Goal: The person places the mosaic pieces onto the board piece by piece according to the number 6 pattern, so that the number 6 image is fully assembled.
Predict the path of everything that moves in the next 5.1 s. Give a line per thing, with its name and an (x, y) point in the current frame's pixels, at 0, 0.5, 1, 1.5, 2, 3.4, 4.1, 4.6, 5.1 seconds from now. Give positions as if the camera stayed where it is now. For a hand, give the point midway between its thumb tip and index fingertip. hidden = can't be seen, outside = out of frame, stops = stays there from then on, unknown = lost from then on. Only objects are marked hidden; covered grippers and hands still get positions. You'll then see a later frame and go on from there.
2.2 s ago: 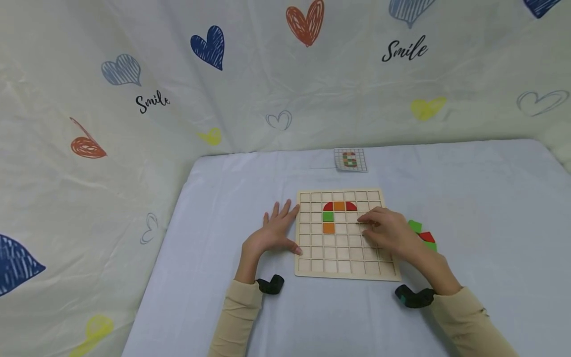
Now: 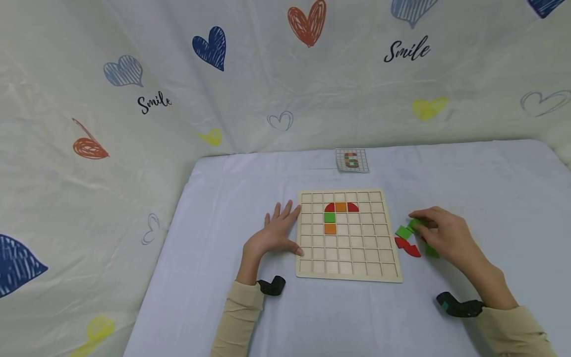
green square tile: (416, 224) (397, 220) (379, 220) (365, 222) (350, 227) (342, 229) stops
right hand: (421, 224) (408, 222) (391, 223) (376, 224) (361, 228) (354, 231) (377, 232) (406, 231) (428, 239)

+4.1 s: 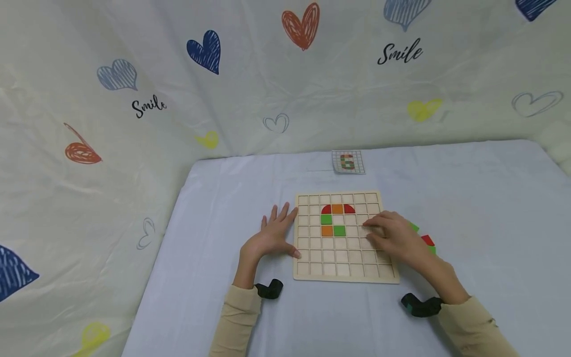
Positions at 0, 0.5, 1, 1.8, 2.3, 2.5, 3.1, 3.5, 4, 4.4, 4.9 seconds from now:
red quarter-circle tile: (427, 240) (427, 240) (427, 240) (426, 237) (426, 236) (424, 236) (413, 225) (391, 224) (366, 225) (357, 228) (356, 229)
right hand: (374, 233) (402, 232) (424, 239) (435, 243) (431, 241) (430, 239) (415, 228) (400, 227) (377, 227) (366, 227) (367, 232)

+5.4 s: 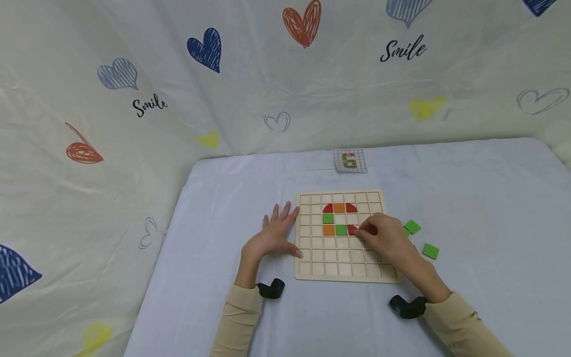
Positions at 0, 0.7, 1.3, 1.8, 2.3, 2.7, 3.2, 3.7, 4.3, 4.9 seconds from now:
green square tile: (412, 227) (412, 227) (412, 227) (412, 227) (414, 228) (417, 227) (413, 224) (397, 230) (374, 238) (358, 241)
right hand: (366, 234) (369, 233) (405, 231) (421, 229) (421, 232) (422, 230) (419, 225) (406, 234) (382, 241) (367, 245)

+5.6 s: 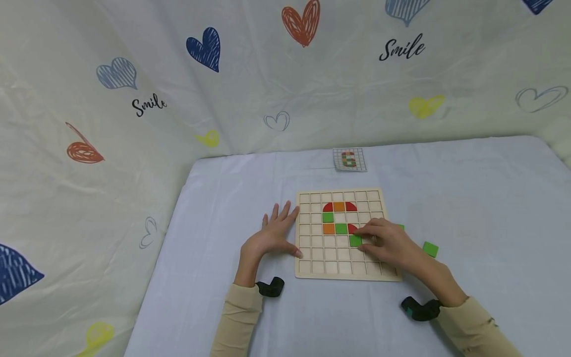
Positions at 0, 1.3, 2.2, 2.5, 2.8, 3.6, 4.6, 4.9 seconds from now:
red quarter-circle tile: hidden (399, 241) (400, 238) (400, 236) (400, 233) (374, 246) (356, 254) (355, 254)
right hand: (366, 243) (407, 245) (405, 243) (406, 241) (408, 232) (384, 246) (366, 255) (369, 254)

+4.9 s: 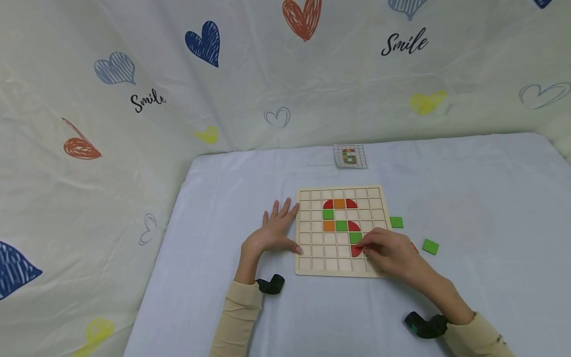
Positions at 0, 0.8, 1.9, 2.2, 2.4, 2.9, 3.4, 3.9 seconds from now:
green square tile: (396, 222) (396, 222) (397, 221) (397, 221) (398, 220) (390, 222) (369, 235) (355, 245)
right hand: (370, 251) (391, 239) (403, 224) (400, 224) (401, 223) (400, 224) (379, 239) (363, 250)

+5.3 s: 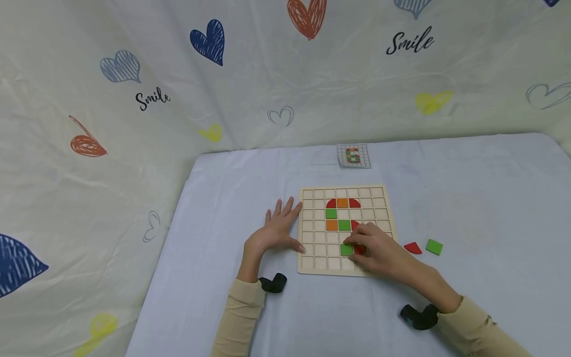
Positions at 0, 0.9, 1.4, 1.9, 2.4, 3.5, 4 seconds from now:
red quarter-circle tile: (413, 248) (413, 248) (413, 248) (413, 247) (415, 248) (391, 239) (366, 237)
right hand: (356, 253) (391, 252) (416, 251) (423, 252) (420, 251) (393, 245) (367, 242)

